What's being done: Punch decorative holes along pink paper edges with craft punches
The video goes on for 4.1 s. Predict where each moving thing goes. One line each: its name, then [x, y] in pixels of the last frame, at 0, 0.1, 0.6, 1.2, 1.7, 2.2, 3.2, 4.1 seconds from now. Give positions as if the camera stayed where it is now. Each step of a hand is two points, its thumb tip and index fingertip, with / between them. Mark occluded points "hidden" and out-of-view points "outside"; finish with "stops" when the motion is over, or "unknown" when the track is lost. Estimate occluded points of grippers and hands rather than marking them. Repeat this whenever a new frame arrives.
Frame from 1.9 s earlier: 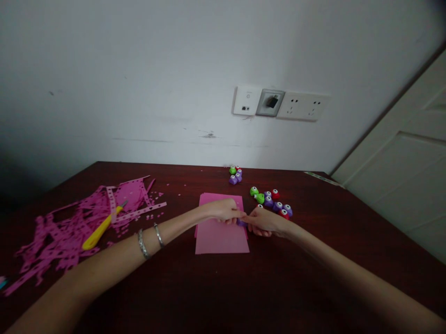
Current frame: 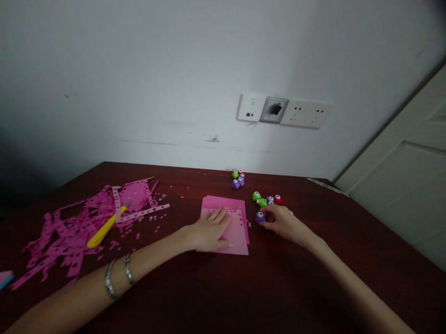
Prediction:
light pink paper sheet: [233, 233] [233, 233] [233, 233] [233, 233] [233, 233] [233, 233] [222, 231] [222, 228]
purple craft punch: [236, 184] [236, 184] [236, 184] [236, 183] [235, 185] [238, 216] [252, 225] [252, 221]
left hand: [233, 246]/[233, 216] [234, 244]/[233, 215] [231, 188]/[231, 179] [236, 188]/[236, 185] [235, 192]/[234, 184] [239, 227]/[236, 214] [217, 216]/[215, 210] [216, 207]/[218, 207]
right hand: [262, 221]/[259, 215] [261, 219]/[259, 213] [257, 219]/[252, 221] [252, 227]/[248, 231] [258, 216]/[252, 216] [246, 224]/[243, 215] [255, 233]/[253, 227] [254, 228]/[253, 223]

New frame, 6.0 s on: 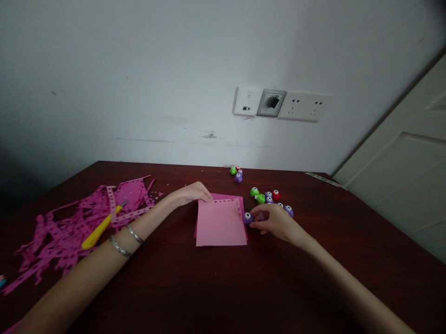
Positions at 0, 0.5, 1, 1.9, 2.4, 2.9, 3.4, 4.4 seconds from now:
left hand: [211, 202]/[214, 202] [214, 203]/[215, 202] [221, 211]/[221, 197] [235, 244]/[230, 210] [236, 243]/[231, 210] [238, 244]/[231, 210] [238, 244]/[232, 210] [227, 208]/[221, 197]

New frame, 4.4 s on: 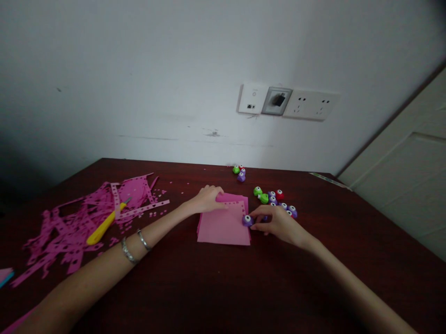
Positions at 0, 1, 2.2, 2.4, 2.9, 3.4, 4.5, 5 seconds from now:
light pink paper sheet: [224, 224] [224, 221] [221, 233] stops
left hand: [231, 207]/[224, 195] [224, 203]/[223, 203] [232, 225]/[227, 200] [232, 244]/[230, 209] [234, 243]/[231, 209] [238, 208]/[228, 219] [251, 226]/[235, 233] [252, 228]/[236, 234]
right hand: [251, 226]/[248, 220] [252, 226]/[250, 218] [247, 231]/[242, 224] [248, 232]/[243, 223] [247, 233]/[243, 223] [245, 217]/[255, 237] [241, 224]/[252, 237] [238, 224]/[252, 238]

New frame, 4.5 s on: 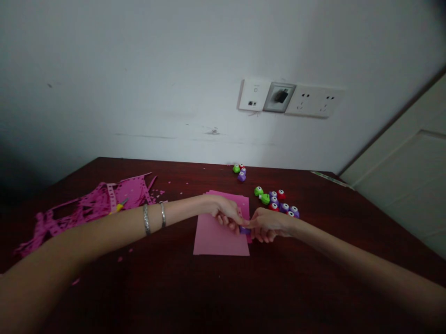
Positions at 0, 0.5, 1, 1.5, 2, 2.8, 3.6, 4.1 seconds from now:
purple craft punch: [245, 230] [246, 231] [244, 229] [245, 228] [260, 220] [267, 211] stops
left hand: [253, 229]/[236, 236] [254, 230]/[237, 236] [237, 241]/[230, 208] [234, 245]/[231, 211] [233, 245]/[233, 211] [225, 188]/[223, 176] [238, 172]/[236, 173] unknown
right hand: [242, 226]/[254, 240] [240, 226]/[253, 240] [248, 225]/[254, 229] [249, 234]/[244, 226] [264, 223]/[261, 221] [266, 221]/[277, 231] [261, 232]/[271, 244] [261, 228]/[272, 239]

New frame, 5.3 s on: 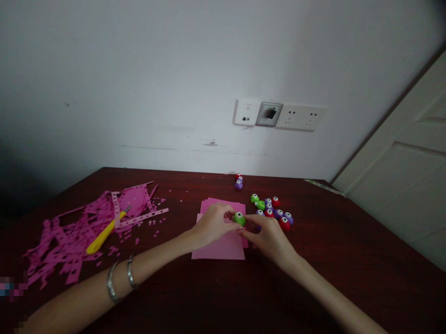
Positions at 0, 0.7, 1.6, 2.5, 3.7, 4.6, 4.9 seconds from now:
light pink paper sheet: [219, 243] [219, 243] [218, 236] [219, 229] stops
green craft punch: [239, 219] [244, 219] [251, 234] [248, 226] [247, 228] [246, 231] [244, 233]
left hand: [242, 227]/[240, 221] [241, 227]/[237, 219] [213, 221]/[214, 215] [213, 209]/[214, 209] stops
right hand: [239, 230]/[237, 225] [243, 228]/[240, 220] [254, 243]/[253, 240] [248, 234]/[250, 234] [250, 236]/[245, 231] [250, 237]/[243, 233] [247, 237]/[244, 240]

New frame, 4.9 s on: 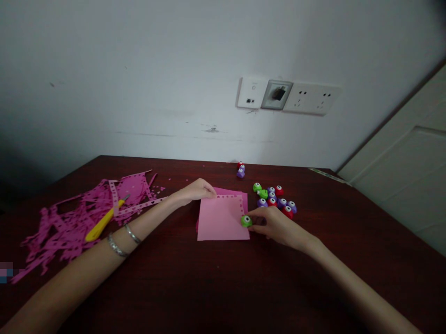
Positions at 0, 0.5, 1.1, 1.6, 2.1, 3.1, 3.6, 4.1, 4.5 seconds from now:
green craft punch: [246, 222] [245, 222] [245, 221] [245, 222] [245, 223] [245, 223] [245, 221] [253, 221] [266, 220]
left hand: [216, 198]/[217, 198] [224, 210]/[224, 195] [228, 231]/[228, 212] [238, 210]/[228, 218] [253, 218]/[239, 229] [248, 216]/[238, 218] [230, 229]/[226, 213] [226, 231]/[225, 214] [228, 234]/[224, 214]
right hand: [249, 226]/[245, 228] [250, 228]/[246, 224] [251, 228]/[245, 224] [247, 213]/[256, 233] [242, 216]/[253, 236] [240, 215]/[257, 232] [248, 226]/[245, 218] [255, 225]/[255, 223] [268, 223]/[271, 224]

